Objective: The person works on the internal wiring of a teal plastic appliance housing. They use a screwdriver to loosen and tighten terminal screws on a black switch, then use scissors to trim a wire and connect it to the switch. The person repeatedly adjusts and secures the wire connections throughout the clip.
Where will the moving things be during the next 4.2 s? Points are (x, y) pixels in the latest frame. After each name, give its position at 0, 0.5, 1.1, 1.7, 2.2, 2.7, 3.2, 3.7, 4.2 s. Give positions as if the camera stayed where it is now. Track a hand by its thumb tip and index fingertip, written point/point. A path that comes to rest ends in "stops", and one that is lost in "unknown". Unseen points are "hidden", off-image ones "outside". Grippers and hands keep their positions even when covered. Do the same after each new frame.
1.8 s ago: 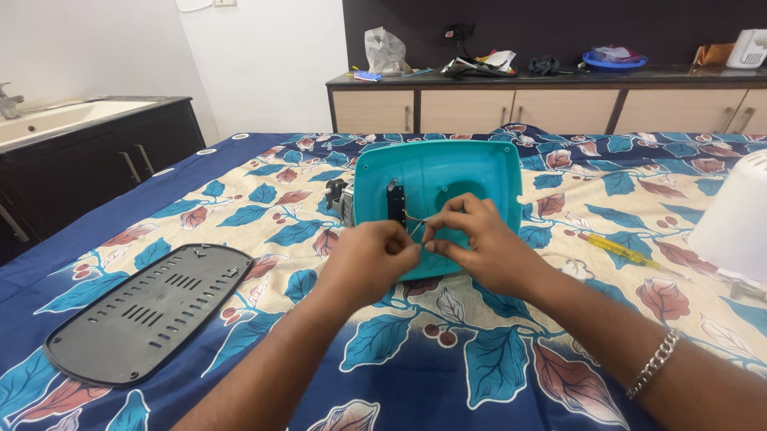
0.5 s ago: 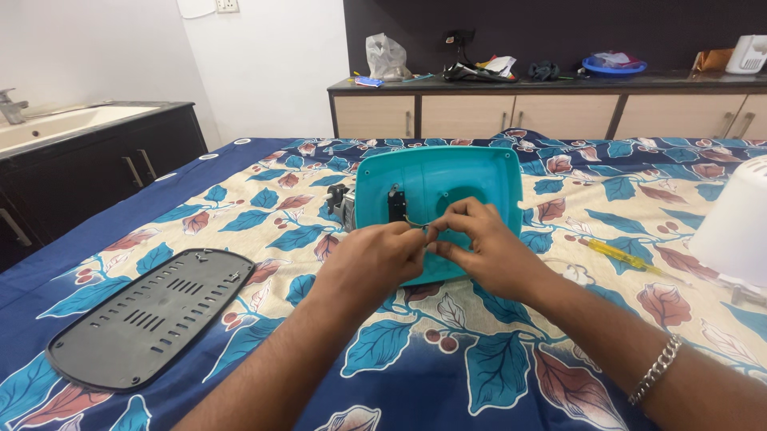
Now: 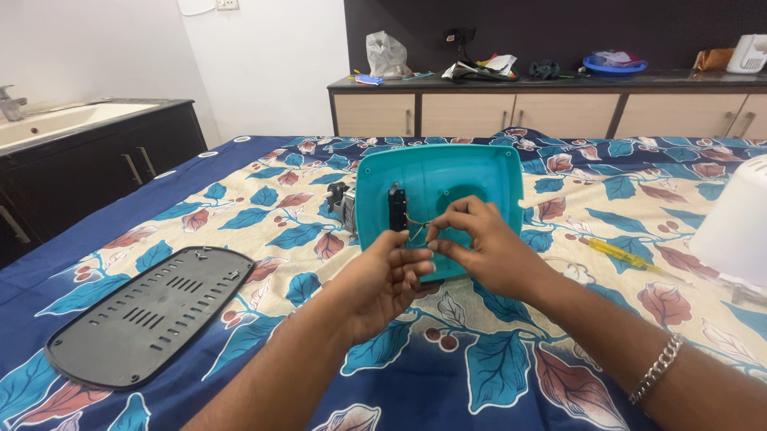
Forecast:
left hand: (406, 235)/(424, 257) (421, 249)/(416, 261) (409, 240)/(424, 265) (416, 243)/(424, 256) (418, 254)/(405, 257) (417, 245)/(426, 257) (420, 258)/(411, 257) (403, 243)/(385, 246) (390, 252)/(383, 239)
right hand: (433, 246)/(430, 239) (433, 248)/(431, 239) (435, 248)/(431, 242) (435, 249)/(430, 238) (432, 255)/(429, 243) (434, 248)/(429, 238) (434, 256)/(432, 247) (507, 191)/(505, 183) (592, 265)/(591, 257)

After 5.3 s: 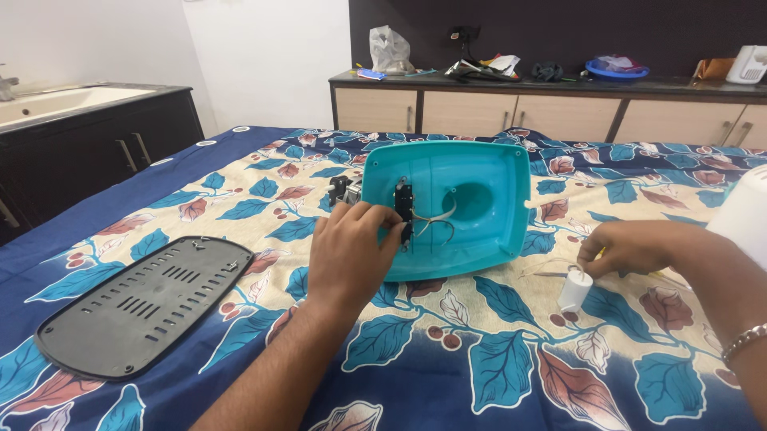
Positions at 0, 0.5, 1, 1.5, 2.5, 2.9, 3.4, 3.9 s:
small metal scissors: (556, 275) (556, 275) (561, 270) (571, 264) (409, 243) (410, 240) (412, 236) (415, 235)
right hand: (584, 278)/(586, 274) (589, 284)/(573, 270) (589, 273)/(588, 263) (584, 270)/(585, 258) (413, 245)/(396, 284) (417, 240)/(418, 277) (422, 225)/(417, 271) (433, 216)/(436, 255)

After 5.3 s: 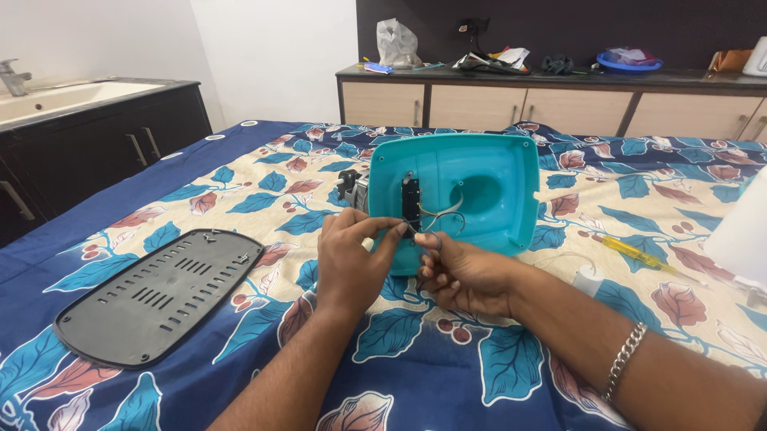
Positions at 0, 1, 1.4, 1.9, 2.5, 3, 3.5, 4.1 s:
small metal scissors: (418, 237) (417, 236) (417, 240) (424, 240) (439, 243) (470, 179) (466, 208) (456, 220)
thin switch wires: (436, 215) (438, 215) (437, 216) (438, 215) (431, 217) (448, 212) stops
left hand: (400, 229)/(398, 222) (401, 229)/(401, 227) (401, 231)/(399, 228) (397, 232)/(396, 225) (405, 241)/(401, 223) (445, 213)/(437, 206) (442, 206)/(433, 206) (439, 210)/(432, 200)
right hand: (419, 234)/(434, 264) (418, 239)/(437, 266) (414, 253)/(435, 275) (432, 266)/(456, 272) (451, 258)/(459, 254) (469, 200)/(465, 202) (463, 228)/(480, 234) (456, 242)/(479, 245)

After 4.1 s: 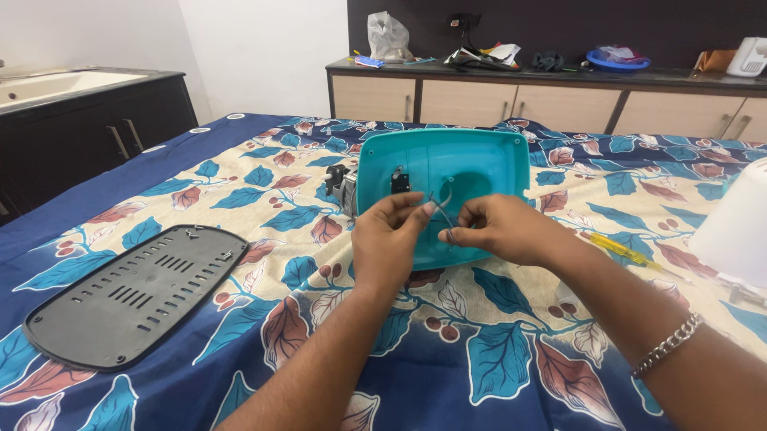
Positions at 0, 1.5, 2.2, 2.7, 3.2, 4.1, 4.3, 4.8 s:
right hand: (445, 240)/(468, 243) (454, 241)/(473, 231) (432, 242)/(454, 246) (431, 242)/(447, 257) (430, 227)/(452, 246) (436, 238)/(469, 250) stops

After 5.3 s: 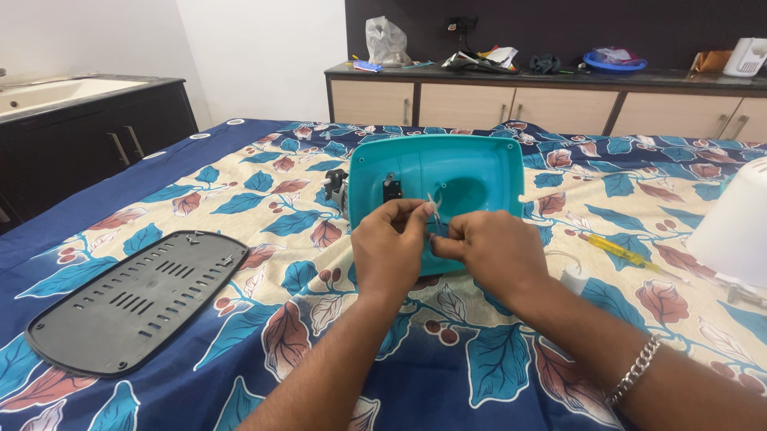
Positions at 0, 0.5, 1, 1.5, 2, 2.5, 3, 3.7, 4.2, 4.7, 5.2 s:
small metal scissors: (437, 221) (428, 230) (436, 224) (439, 222) (462, 177) (580, 221) (578, 253) stops
thin switch wires: (435, 208) (434, 208) (433, 208) (434, 208) (439, 213) (434, 215) (433, 214) (414, 219) stops
left hand: (428, 205)/(425, 208) (424, 201)/(423, 208) (426, 209)/(421, 201) (428, 210)/(425, 207) (430, 212)/(423, 203) (423, 207)/(417, 200) (419, 205)/(413, 198) (401, 209)/(397, 207) (397, 222)/(395, 218) (408, 219)/(403, 209) (359, 195)/(348, 156)
right hand: (428, 244)/(458, 257) (426, 240)/(440, 262) (430, 244)/(462, 257) (433, 239)/(466, 254) (454, 197)/(474, 218) (580, 232)/(593, 224) (583, 248)/(581, 241) (431, 229)/(425, 222) (421, 235)/(422, 216) (417, 224)/(418, 217) (417, 203)/(416, 202)

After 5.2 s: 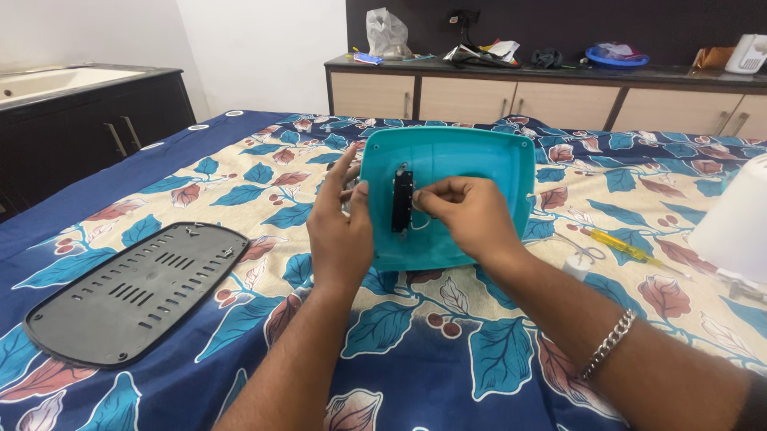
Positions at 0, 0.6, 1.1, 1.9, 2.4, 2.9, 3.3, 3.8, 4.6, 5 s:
black switch block: (401, 201) (401, 201) (419, 195) (419, 199) (416, 206) (398, 210) (407, 207) (409, 213) stops
left hand: (362, 186)/(351, 147) (380, 193)/(373, 159) (420, 222)/(394, 172) (420, 213)/(398, 205) (425, 221)/(399, 219) (403, 215)/(377, 180) (404, 208)/(391, 190) (413, 215)/(398, 189) (411, 220)/(397, 188) (412, 223)/(396, 191)
right hand: (420, 195)/(419, 195) (433, 191)/(436, 201) (432, 194)/(431, 187) (438, 191)/(436, 184) (445, 193)/(439, 192) (445, 216)/(440, 215) (440, 210)/(432, 203) (432, 205)/(429, 198) (426, 203)/(440, 199) (426, 206)/(443, 208)

